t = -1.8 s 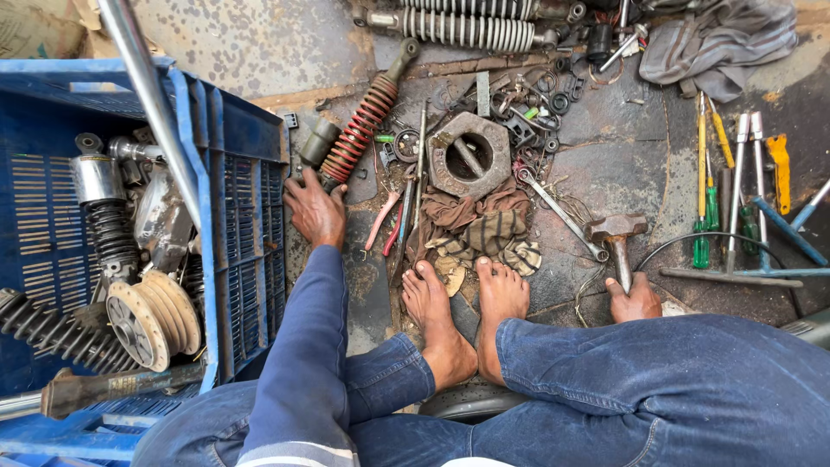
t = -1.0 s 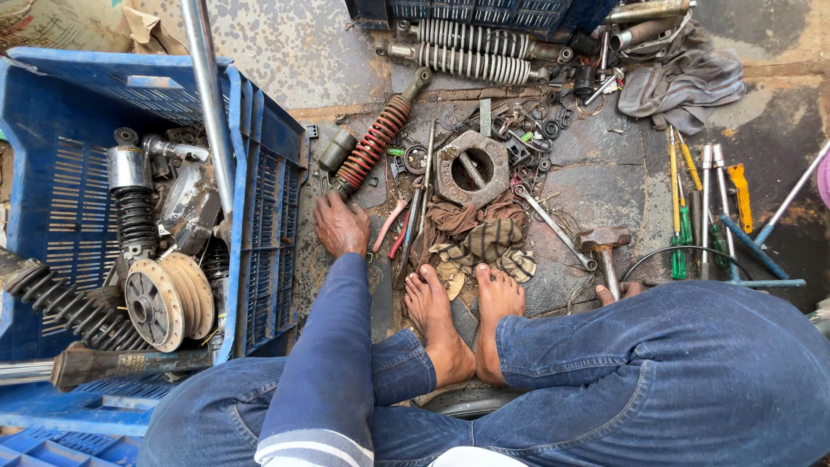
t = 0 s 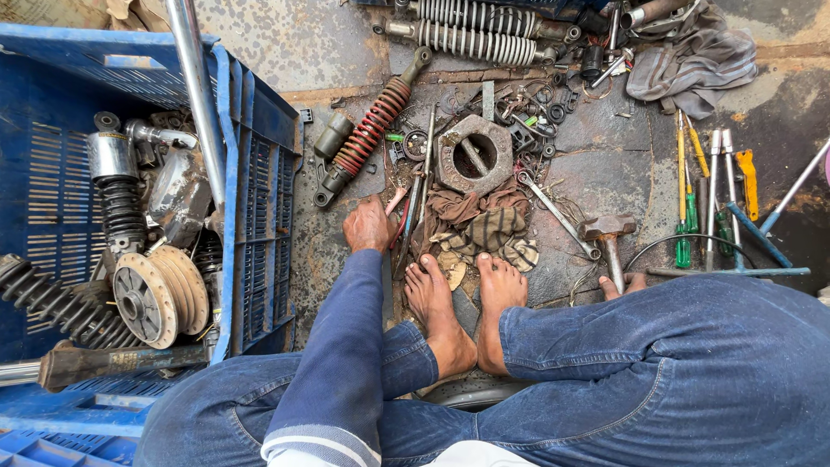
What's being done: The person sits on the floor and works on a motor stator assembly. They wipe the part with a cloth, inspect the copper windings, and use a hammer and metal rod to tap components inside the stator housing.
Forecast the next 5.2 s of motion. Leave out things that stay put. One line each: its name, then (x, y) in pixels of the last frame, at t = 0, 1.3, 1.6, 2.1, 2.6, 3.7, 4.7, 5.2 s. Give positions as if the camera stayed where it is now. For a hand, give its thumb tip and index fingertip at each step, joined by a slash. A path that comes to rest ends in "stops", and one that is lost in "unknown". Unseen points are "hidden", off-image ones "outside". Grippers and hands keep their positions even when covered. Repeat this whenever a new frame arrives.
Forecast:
hammer: (611, 246) (685, 157) (688, 188) stops
left hand: (393, 218)/(374, 207) (385, 222)/(375, 216) (399, 214)/(380, 206) outside outside outside (397, 189)/(387, 181) (413, 214)/(380, 195)
right hand: (585, 275)/(609, 275) (668, 197)/(695, 194) (638, 192)/(670, 186) (501, 284)/(492, 235) outside outside outside (505, 94)/(503, 45)

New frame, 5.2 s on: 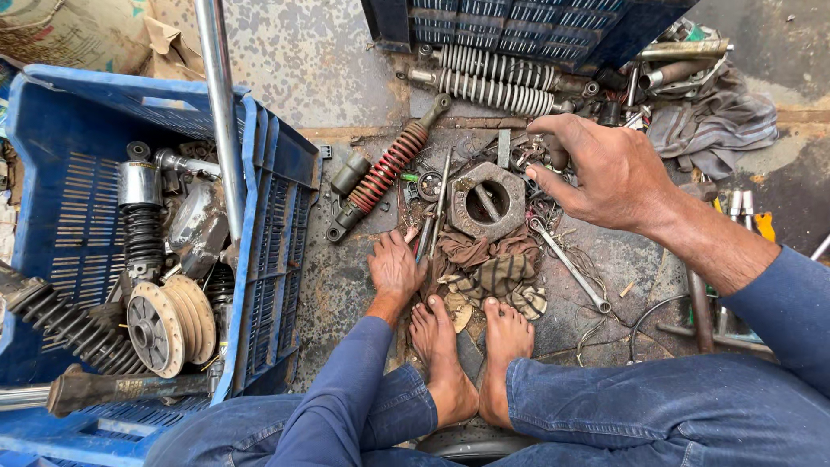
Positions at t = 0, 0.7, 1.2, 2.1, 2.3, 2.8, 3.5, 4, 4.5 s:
red-handled pliers: (414, 236) (422, 231) (376, 256) (378, 260) (371, 261) stops
dark flat metal chisel: (424, 241) (431, 235) (375, 255) (373, 249) (370, 258) (364, 283) stops
left hand: (428, 259)/(396, 238) (420, 252)/(411, 246) (385, 268)/(358, 247) (380, 256)/(355, 241) (390, 252)/(367, 241) (398, 218)/(385, 199) (439, 270)/(432, 248) (467, 246)/(444, 216) (469, 231)/(455, 208)
right hand: (534, 172)/(536, 128) (525, 184)/(523, 140) (526, 186)/(526, 142) (555, 173)/(562, 135) (568, 189)/(575, 156) (561, 285)/(561, 255) (524, 277)/(524, 243) (523, 231)/(512, 212) (523, 231)/(524, 216)

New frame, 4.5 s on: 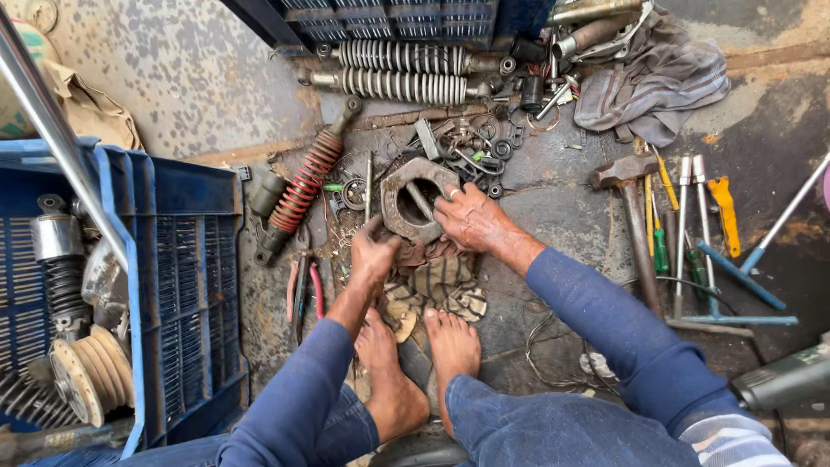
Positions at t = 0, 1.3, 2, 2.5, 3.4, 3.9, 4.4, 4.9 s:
dirty brown rag: (438, 272) (423, 279) (417, 280) (424, 278) (426, 283) (422, 281) (405, 287) (405, 287)
curved metal wire piece: hidden hidden hidden hidden (477, 160) (488, 144) (412, 261) (381, 274)
left hand: (398, 239)/(386, 215) (422, 314)/(414, 302) (424, 315)/(414, 263) (426, 304)/(414, 302) (424, 304)/(413, 291) (421, 307)/(416, 285) (421, 273)/(408, 256) (392, 277)/(395, 279)
right hand: (450, 233)/(448, 217) (445, 302)/(439, 296) (449, 301)/(437, 284) (451, 301)/(457, 293) (496, 223)/(499, 209) (518, 146)/(517, 145) (446, 257)/(444, 253) (415, 251)/(418, 219)

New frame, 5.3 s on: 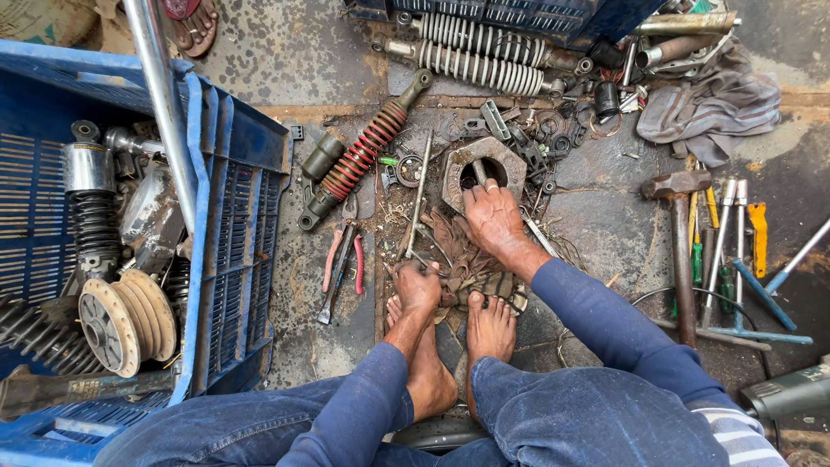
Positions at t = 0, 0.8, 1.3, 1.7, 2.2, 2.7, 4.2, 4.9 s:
hexagonal iron weight: (484, 175) (488, 158) (487, 162) (486, 169) (487, 175) (488, 185) (490, 172) (489, 174)
dirty brown rag: (464, 266) (464, 266) (464, 266) (464, 266) (464, 266) (480, 279) (480, 270) (480, 270)
curved metal wire piece: (420, 261) (438, 223) hidden hidden hidden (452, 221) stops
left hand: (434, 264)/(430, 269) (457, 222)/(454, 231) (456, 247)/(441, 227) (455, 238)/(435, 202) (474, 250)/(441, 206) (465, 285)/(450, 254) (449, 229)/(448, 223) (444, 226)/(444, 220)
right hand: (459, 221)/(473, 201) (475, 189)/(490, 163) (469, 202)/(487, 190) (468, 217)/(479, 198) (475, 222)/(481, 199) (478, 288)/(497, 251) (468, 216)/(485, 156) (466, 215)/(484, 159)

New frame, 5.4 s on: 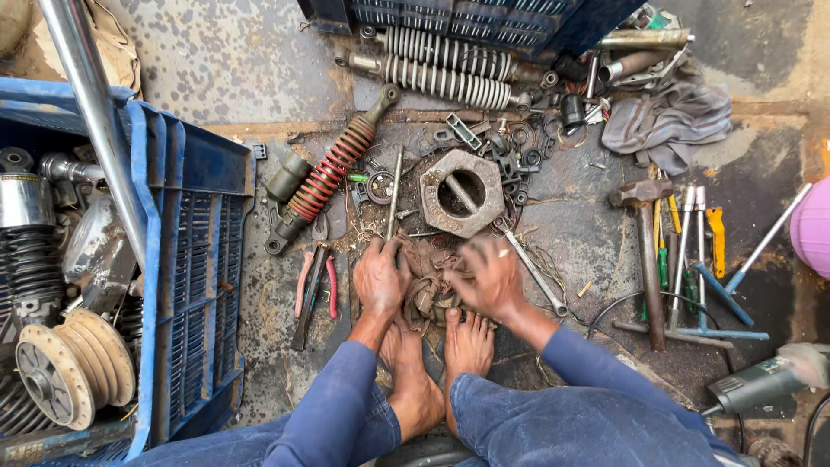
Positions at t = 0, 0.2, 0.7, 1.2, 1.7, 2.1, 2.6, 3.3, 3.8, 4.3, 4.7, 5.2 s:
dirty brown rag: (433, 283) (436, 271) (433, 273) (435, 276) (431, 282) (432, 279) (445, 300) stops
stator housing with copper windings: (99, 250) (99, 250) (99, 250) (99, 250) (99, 250) (99, 250) (99, 250) (99, 250) (99, 250) (99, 250) (106, 245) (117, 229)
left hand: (405, 252)/(401, 244) (435, 297)/(423, 273) (416, 295)/(412, 278) (426, 296)/(421, 286) (407, 288)/(407, 277) (401, 281)/(393, 276) (339, 239)/(335, 217) (263, 262)/(263, 237) (156, 229)/(146, 208) (70, 274)/(29, 245) (146, 261)/(63, 225) (164, 252)/(91, 201)
right hand: (446, 280)/(462, 246) (452, 306)/(450, 282) (461, 304)/(470, 290) (464, 292)/(471, 277) (475, 304)/(477, 280) (472, 299)/(482, 287) (485, 332)/(498, 310) (504, 318)/(517, 292) (481, 321)/(489, 290) (501, 255)/(488, 205) (464, 358)/(405, 311) (474, 400)/(409, 364)

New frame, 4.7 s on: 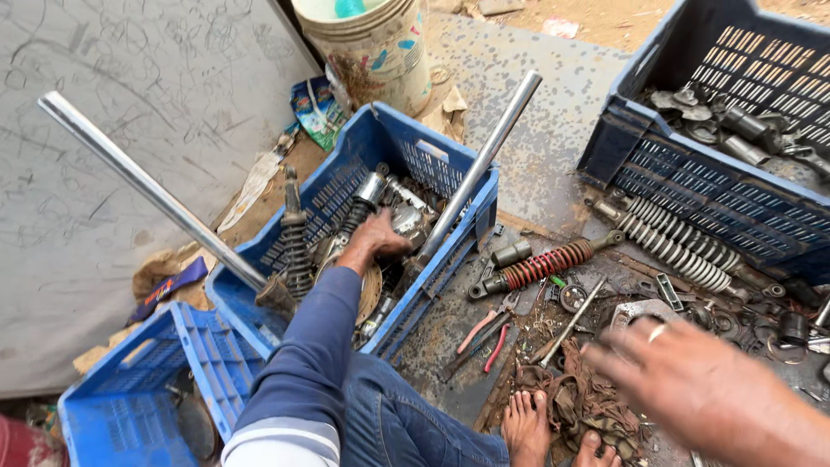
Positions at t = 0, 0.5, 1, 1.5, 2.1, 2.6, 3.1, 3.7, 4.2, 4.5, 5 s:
stator housing with copper windings: (405, 224) (408, 222) (392, 183) (404, 180) (527, 317) (539, 331) (545, 337) (548, 340) (542, 337) (545, 337) (538, 348)
left hand: (414, 245)/(386, 206) (419, 248)/(399, 204) (401, 208)/(379, 179) (359, 177)/(402, 164) (457, 298)/(544, 283) (475, 304)/(550, 309) (486, 312)/(553, 322) (480, 311)/(550, 318) (474, 303)/(546, 313) (476, 301)/(548, 310) (467, 286)/(547, 305)
right hand: (635, 408)/(599, 348) (629, 449)/(580, 390) (633, 447)/(587, 378) (615, 424)/(584, 346) (620, 405)/(638, 315) (596, 404)/(614, 325) (594, 403)/(610, 334) (591, 410)/(603, 346) (590, 402)/(599, 338) (593, 400)/(601, 336) (588, 409)/(595, 343)

